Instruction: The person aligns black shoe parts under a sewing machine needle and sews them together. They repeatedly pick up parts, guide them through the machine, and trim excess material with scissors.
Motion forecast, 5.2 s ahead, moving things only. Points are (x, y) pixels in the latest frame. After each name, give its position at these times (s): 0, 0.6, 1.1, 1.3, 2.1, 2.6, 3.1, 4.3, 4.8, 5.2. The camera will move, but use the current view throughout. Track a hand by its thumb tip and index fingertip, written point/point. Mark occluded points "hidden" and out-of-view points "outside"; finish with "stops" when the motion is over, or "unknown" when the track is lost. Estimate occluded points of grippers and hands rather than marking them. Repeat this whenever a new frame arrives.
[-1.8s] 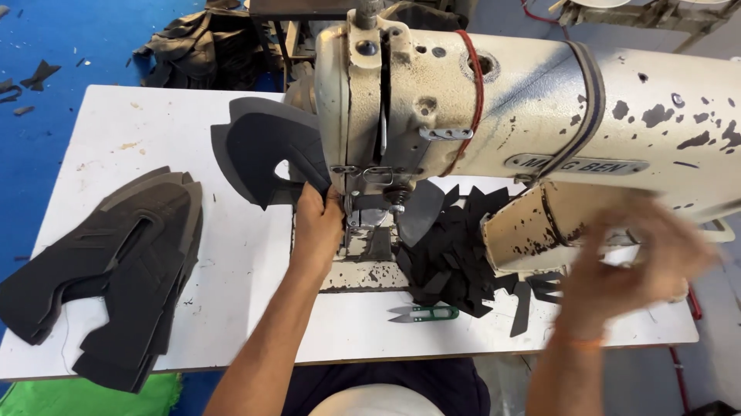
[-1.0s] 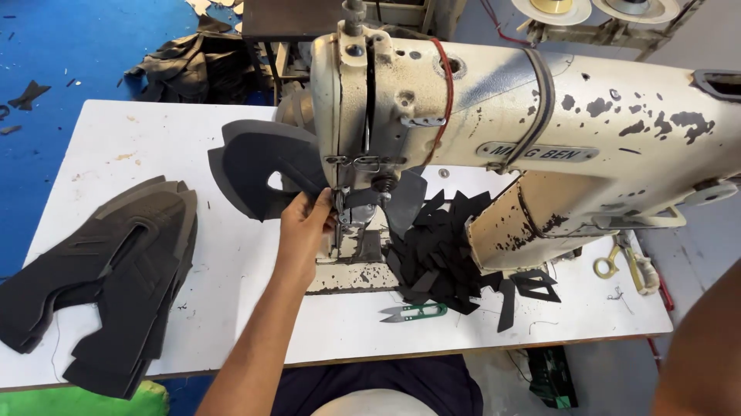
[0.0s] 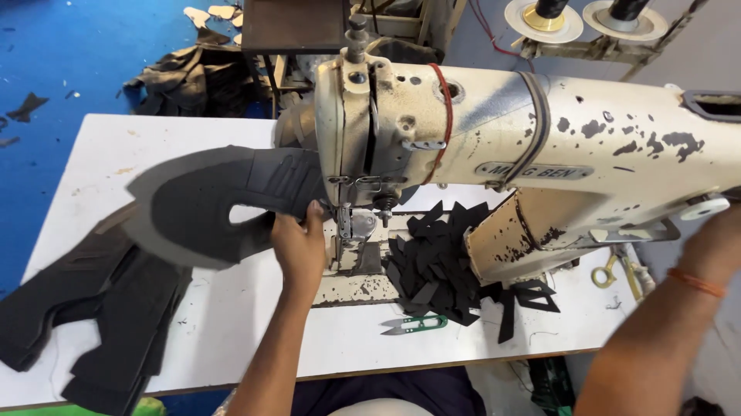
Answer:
black and grey shoe upper: (232, 194) (209, 250) (195, 263) (196, 267) (248, 102) (302, 163) stops
green thread snips: (417, 325) (417, 325) (380, 318) (324, 309) (386, 304) (387, 307) (381, 306) (386, 308) (396, 321) (396, 321)
left hand: (316, 204)/(305, 202) (281, 276)/(287, 288) (281, 282)/(288, 286) (278, 282)/(287, 284) (273, 169)/(241, 134) (344, 222)/(332, 191) (328, 222)/(326, 215) (348, 215)/(333, 214) (315, 218)/(312, 224) (316, 230)/(314, 238)

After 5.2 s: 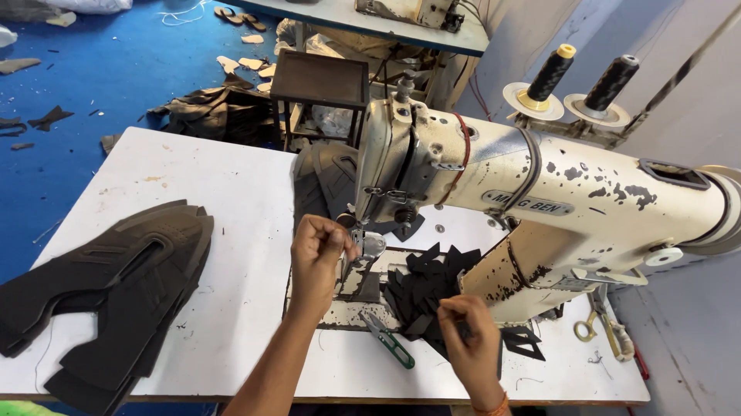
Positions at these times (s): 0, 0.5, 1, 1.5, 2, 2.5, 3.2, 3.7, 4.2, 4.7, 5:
green thread snips: (390, 342) (390, 342) (390, 342) (390, 342) (375, 336) (373, 359) (386, 319) (376, 331) (376, 335) (382, 341) (388, 345)
left hand: (342, 228)/(338, 236) (357, 260)/(355, 266) (313, 245)/(307, 241) (374, 385)/(373, 386) (354, 314)/(353, 310) (363, 305)/(361, 301) (385, 338)/(382, 338) unknown
right hand: (444, 308)/(447, 304) (363, 247)/(360, 240) (374, 258)/(367, 258) (401, 391)/(398, 386) (381, 350)/(375, 329) (387, 335)/(362, 355) (384, 320)/(383, 320) (372, 333)/(379, 311) (371, 336)/(378, 315) stops

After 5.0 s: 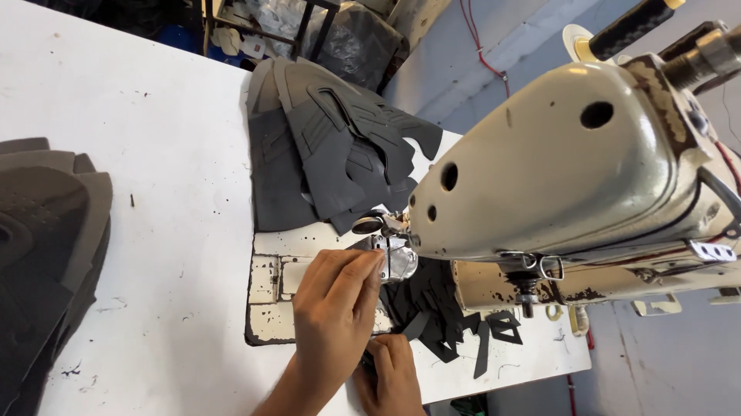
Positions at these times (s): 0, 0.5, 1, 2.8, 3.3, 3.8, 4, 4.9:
green thread snips: (367, 363) (369, 365) (371, 365) (368, 356) (365, 356) (366, 353) (342, 344) hidden
left hand: (382, 263)/(378, 253) (380, 269)/(376, 251) (382, 267)/(376, 250) outside outside outside (411, 374)/(419, 359) (372, 263)/(367, 250)

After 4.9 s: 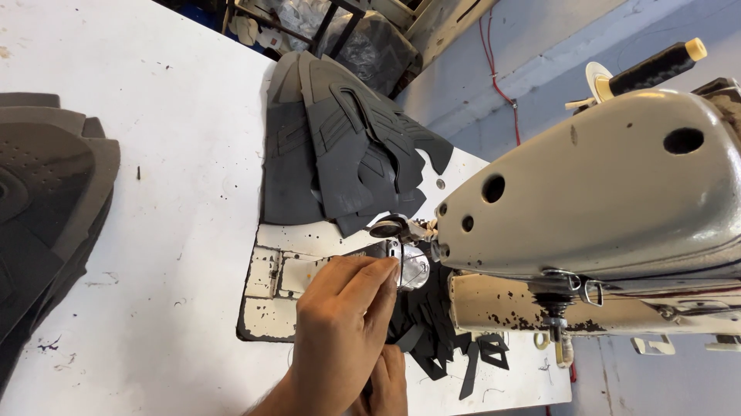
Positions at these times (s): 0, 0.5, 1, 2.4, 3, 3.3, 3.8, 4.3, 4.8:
green thread snips: hidden hidden hidden hidden hidden hidden hidden (375, 386) outside
left hand: (394, 275)/(391, 260) (396, 276)/(391, 263) (397, 276)/(393, 263) (400, 277)/(395, 263) (400, 275)/(396, 263) (400, 276)/(396, 263) (401, 276)/(396, 262) (409, 282)/(410, 260) (428, 283)/(438, 264)
right hand: (344, 377)/(358, 346) (346, 378)/(359, 346) (345, 376)/(358, 347) (348, 377)/(361, 350) (349, 376)/(362, 350) (349, 376)/(362, 351) (350, 376)/(363, 349) (365, 380)/(376, 365) (430, 263)/(438, 251)

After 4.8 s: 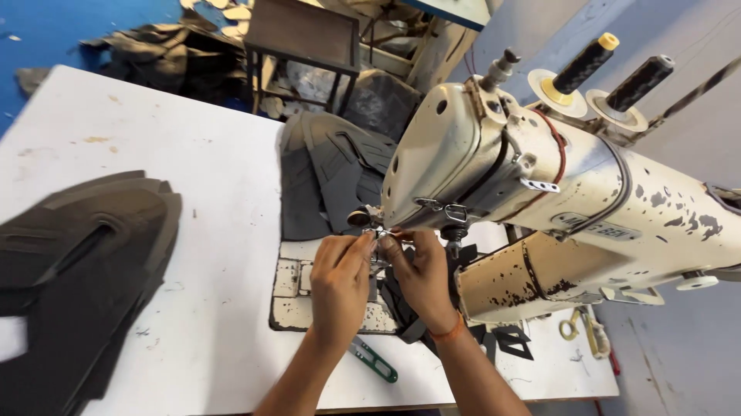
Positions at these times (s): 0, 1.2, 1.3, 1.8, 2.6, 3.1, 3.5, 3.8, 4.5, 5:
black and grey shoe upper: (75, 272) (75, 272) (75, 272) (75, 272) (166, 280) (295, 317) (373, 377) (388, 366) (410, 332) (386, 316)
small black strip piece: hidden hidden hidden hidden hidden hidden (423, 248) (496, 267) (401, 380) (378, 376)
left hand: (368, 248)/(369, 233) (370, 235)/(366, 211) (385, 256)/(373, 230) (254, 274)/(248, 252) (219, 339)/(211, 319) (257, 395)/(250, 376) outside/(319, 391) (347, 409)/(341, 389) (374, 377)/(369, 347) (379, 365)/(375, 339)
right hand: (386, 243)/(393, 234) (403, 358)/(404, 365) (385, 366)/(387, 372) (421, 207)/(429, 200) (362, 376)/(371, 327) (396, 342)/(388, 322) (421, 255)/(423, 248) (502, 267)/(505, 265) (446, 391)/(454, 394) (381, 405)/(400, 402)

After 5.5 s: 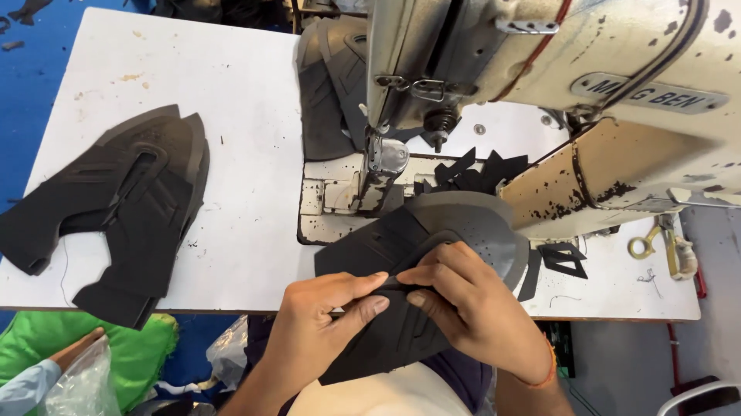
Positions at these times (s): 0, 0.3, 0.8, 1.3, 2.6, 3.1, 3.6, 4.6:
black and grey shoe upper: (415, 277) (402, 282) (400, 284) (397, 290) (484, 253) (389, 216) (378, 211) (397, 197)
small black strip piece: (380, 312) (370, 321) (373, 326) (384, 327) (439, 303) (381, 202) (377, 195) (374, 196)
left hand: (383, 304)/(383, 275) (385, 309)/(383, 277) (383, 308)/(386, 291) (379, 303)/(387, 292) (449, 298)/(450, 287) (376, 173)/(377, 173) (375, 163)/(377, 162) (375, 169)/(371, 167)
right hand: (410, 303)/(404, 278) (409, 315)/(410, 287) (412, 304)/(411, 289) (440, 294)/(420, 273) (465, 298)/(471, 278) (403, 180)/(399, 151) (402, 178)/(399, 147) (431, 215)/(441, 189)

